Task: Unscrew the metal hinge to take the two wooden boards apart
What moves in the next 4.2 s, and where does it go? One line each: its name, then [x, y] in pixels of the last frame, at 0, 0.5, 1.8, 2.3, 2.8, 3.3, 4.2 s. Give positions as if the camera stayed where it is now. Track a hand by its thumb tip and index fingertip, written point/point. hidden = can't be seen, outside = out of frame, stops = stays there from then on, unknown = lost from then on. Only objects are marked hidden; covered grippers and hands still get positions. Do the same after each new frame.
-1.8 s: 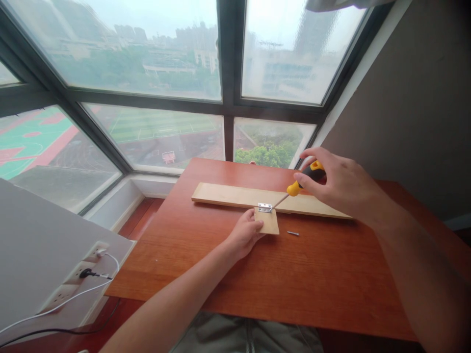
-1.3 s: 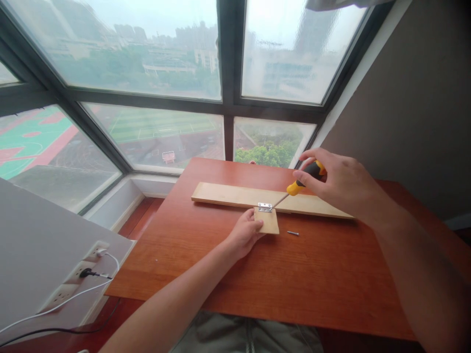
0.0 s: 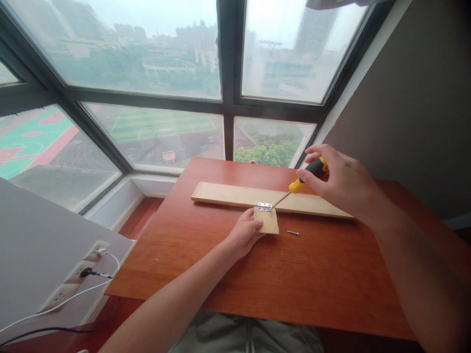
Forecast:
yellow and black screwdriver: [304, 179] [305, 179] [325, 188] [330, 200] [321, 215] [333, 206] hidden
silver screw: [271, 209] [272, 209] [285, 224] [286, 226] [291, 225] [291, 227] hidden
right hand: [303, 172]/[305, 156] [309, 175]/[310, 155] [331, 180]/[333, 166] [336, 194]/[341, 185] [330, 221]/[323, 207] [343, 201]/[344, 185] unknown

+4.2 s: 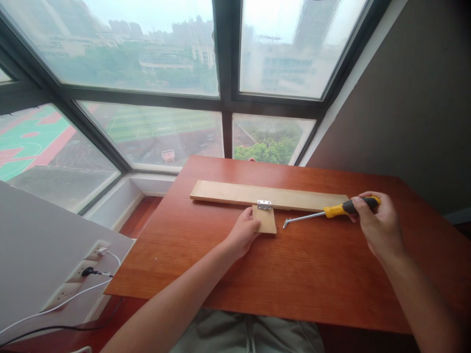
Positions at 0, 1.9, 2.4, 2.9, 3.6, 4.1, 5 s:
yellow and black screwdriver: hidden hidden hidden [330, 185] [283, 173] [281, 173] [266, 172]
left hand: [264, 226]/[264, 210] [264, 228]/[264, 211] [264, 229]/[264, 211] [264, 226]/[265, 210] [264, 225]/[264, 210] [261, 217]/[262, 209] [250, 212]/[248, 215]

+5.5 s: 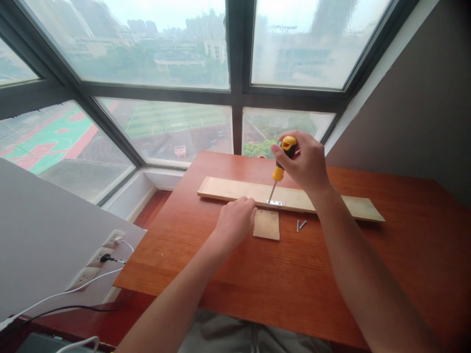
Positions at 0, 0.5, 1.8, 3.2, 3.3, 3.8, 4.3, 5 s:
left hand: [255, 208]/[251, 212] [263, 203]/[260, 186] [265, 206]/[257, 187] [264, 208]/[256, 187] stops
right hand: [274, 148]/[280, 146] [280, 149]/[280, 142] [283, 149]/[285, 140] [282, 151]/[285, 139] [285, 152]/[286, 136] [285, 151]/[282, 139] [281, 153]/[278, 146] [283, 154]/[282, 147]

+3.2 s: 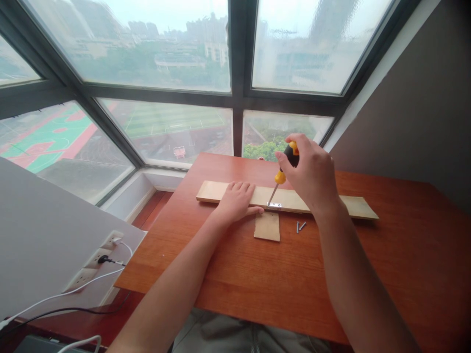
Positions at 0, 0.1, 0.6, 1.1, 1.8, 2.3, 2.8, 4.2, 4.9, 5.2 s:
yellow and black screwdriver: [284, 169] [284, 169] [284, 167] [282, 168] [285, 167] [284, 166] [301, 168] [305, 170] [299, 171] [295, 171]
right hand: [283, 155]/[285, 143] [286, 156]/[287, 140] [285, 155]/[283, 142] [281, 156]/[279, 150] [284, 157]/[282, 151] [284, 156]/[280, 147] [304, 157]/[300, 149] [313, 160]/[310, 152] [294, 158]/[303, 156] [295, 158]/[292, 152]

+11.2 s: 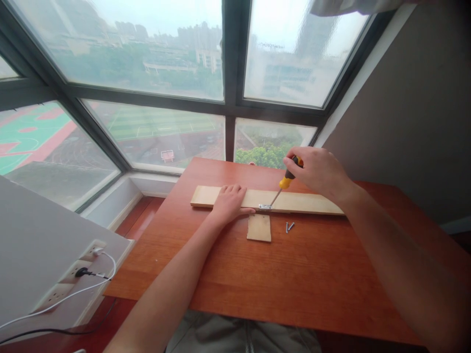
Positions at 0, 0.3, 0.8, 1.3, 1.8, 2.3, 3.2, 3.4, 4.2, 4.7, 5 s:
right hand: [288, 162]/[288, 164] [287, 163]/[286, 161] [286, 162]/[286, 162] [288, 163]/[285, 160] [288, 168]/[283, 155] [288, 166]/[285, 159] stops

